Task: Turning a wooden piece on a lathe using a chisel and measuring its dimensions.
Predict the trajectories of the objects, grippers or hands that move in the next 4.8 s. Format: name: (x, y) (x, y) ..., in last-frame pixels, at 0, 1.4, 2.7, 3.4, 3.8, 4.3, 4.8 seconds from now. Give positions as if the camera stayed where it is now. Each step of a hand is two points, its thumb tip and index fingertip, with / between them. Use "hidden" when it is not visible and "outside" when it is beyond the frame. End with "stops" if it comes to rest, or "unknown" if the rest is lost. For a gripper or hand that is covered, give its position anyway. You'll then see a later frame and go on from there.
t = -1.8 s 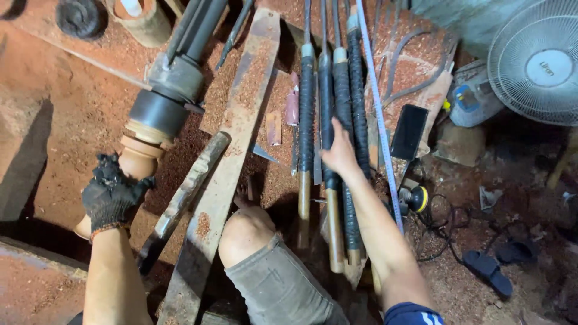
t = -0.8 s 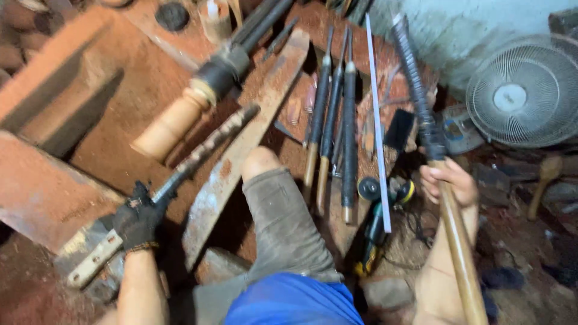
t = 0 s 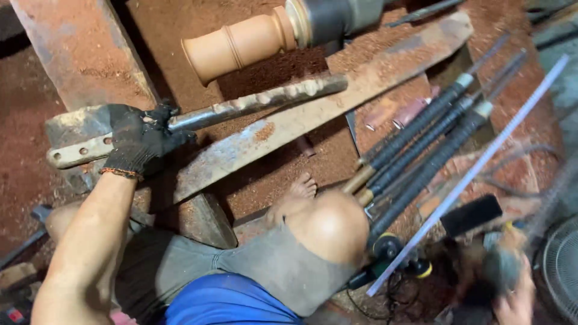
long turning chisel with black-wrapped handle: (506, 266) (322, 141) (306, 140) (305, 143) (303, 140) (309, 137) (308, 137)
left hand: (190, 138)/(172, 109) (283, 104)/(282, 102) (282, 99)/(281, 99) (283, 101)/(281, 99) (279, 93)/(279, 89) (280, 99)/(279, 96) (279, 99)/(280, 94)
right hand: (467, 269)/(436, 235) (324, 163)/(319, 136) (308, 162)/(305, 130) (306, 166)/(306, 139) (309, 168)/(308, 139) (313, 159)/(306, 129) (313, 159)/(307, 130)

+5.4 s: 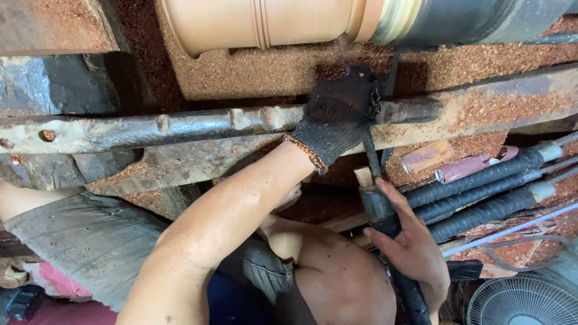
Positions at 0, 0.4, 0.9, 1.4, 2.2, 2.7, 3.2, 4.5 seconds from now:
long turning chisel with black-wrapped handle: (382, 212) (376, 212) (379, 227) (383, 228) (366, 226) (364, 226) stops
left hand: (370, 101)/(368, 89) (370, 102)/(367, 89) (346, 111)/(351, 91) (389, 99)/(402, 85) (375, 124)/(402, 103) (372, 124)/(396, 106) (366, 126)/(388, 106) (375, 116)/(384, 103)
right hand: (367, 231)/(377, 181) (363, 233)/(377, 182) (374, 283)/(388, 217) (356, 281)/(375, 218) (354, 281)/(359, 215) (354, 280)/(361, 214) (357, 280)/(361, 213) (355, 275)/(358, 211)

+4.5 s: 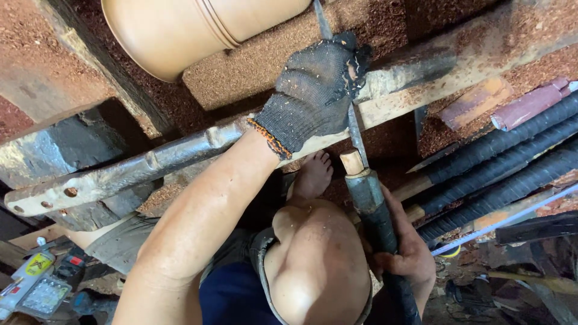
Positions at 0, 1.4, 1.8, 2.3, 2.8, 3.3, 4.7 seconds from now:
long turning chisel with black-wrapped handle: (370, 203) (370, 216) (368, 214) (370, 210) (370, 206) (374, 206) (362, 209)
left hand: (351, 79)/(359, 59) (357, 79)/(365, 63) (350, 87)/(363, 65) (363, 81)/(360, 77) (352, 81)/(355, 66) (356, 85)/(360, 67) (350, 72)/(360, 51)
right hand: (378, 260)/(379, 186) (375, 281)/(377, 198) (374, 279)/(377, 198) (378, 274)/(375, 192) (373, 266)/(373, 187) (379, 265)/(378, 186) (370, 269)/(371, 191)

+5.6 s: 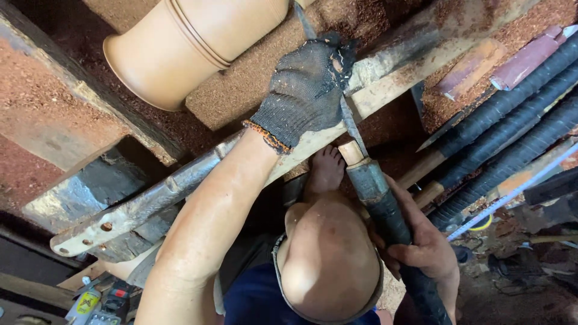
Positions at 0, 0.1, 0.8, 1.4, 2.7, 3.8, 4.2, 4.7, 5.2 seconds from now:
long turning chisel with black-wrapped handle: (376, 194) (377, 193) (379, 190) (381, 190) (431, 178) (400, 172) (398, 172) (392, 175) (392, 175)
left hand: (348, 57)/(338, 55) (346, 62)/(345, 50) (346, 70)/(344, 59) (345, 69)/(343, 47) (315, 83)/(300, 74) (320, 67)/(319, 44) (332, 80)/(318, 49) (329, 76)/(320, 43) (325, 71)/(317, 40)
right hand: (393, 254)/(381, 177) (394, 254)/(380, 176) (393, 250)/(384, 172) (394, 247)/(385, 170) (476, 238)/(469, 163) (432, 218)/(422, 149) (421, 221)/(416, 153) (417, 220)/(411, 155) (410, 218)/(412, 152)

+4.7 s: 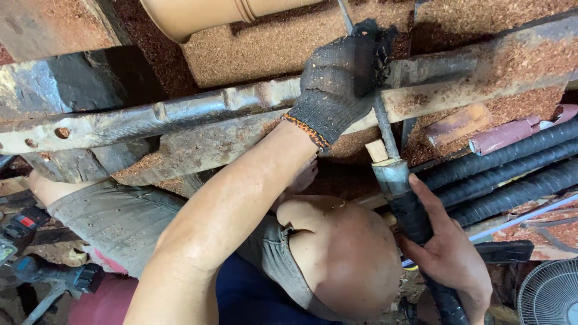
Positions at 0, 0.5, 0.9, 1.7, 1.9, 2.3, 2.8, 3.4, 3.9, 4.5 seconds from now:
long turning chisel with black-wrapped handle: (398, 190) (396, 190) (403, 190) (421, 179) (424, 181) (420, 181) (407, 187) (397, 187) (398, 191) (369, 217)
left hand: (379, 73)/(386, 36) (375, 67)/(383, 33) (374, 77)/(382, 40) (362, 66)/(365, 41) (362, 61)/(365, 47) (366, 59)/(373, 48) (374, 58)/(377, 50) (373, 59)/(371, 49) (372, 75)/(375, 52) (354, 97)/(350, 84)
right hand: (399, 239)/(416, 177) (392, 235)/(414, 176) (406, 239)/(422, 176) (437, 233)/(440, 162) (443, 236)/(449, 165) (434, 235)/(442, 167) (408, 231)/(423, 172) (398, 232)/(416, 175) (399, 238)/(417, 177) (361, 270)/(376, 209)

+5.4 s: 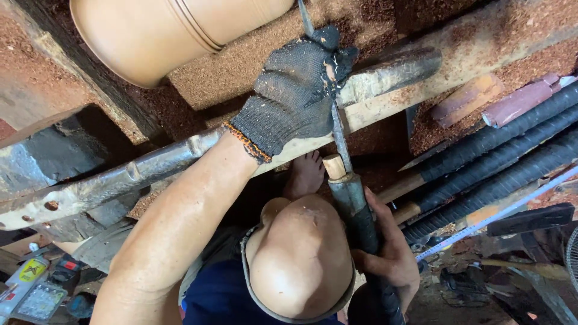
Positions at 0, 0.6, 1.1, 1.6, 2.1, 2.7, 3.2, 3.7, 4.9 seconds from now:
long turning chisel with black-wrapped handle: (355, 208) (355, 207) (355, 206) (360, 205) (357, 204) (355, 205) (355, 208) (355, 211) outside
left hand: (330, 97)/(349, 57) (334, 85)/(345, 62) (337, 83)/(346, 68) (342, 83)/(350, 60) (336, 85)/(349, 62) (344, 69)/(335, 64) (340, 86)/(344, 67) (341, 92)/(339, 72) (270, 120)/(251, 67)
right hand: (356, 259)/(363, 194) (359, 261)/(365, 191) (358, 259)/(366, 188) (364, 262)/(369, 189) (359, 258)/(368, 190) (361, 260)/(365, 191) (361, 262)/(366, 189) (356, 268)/(369, 193) outside

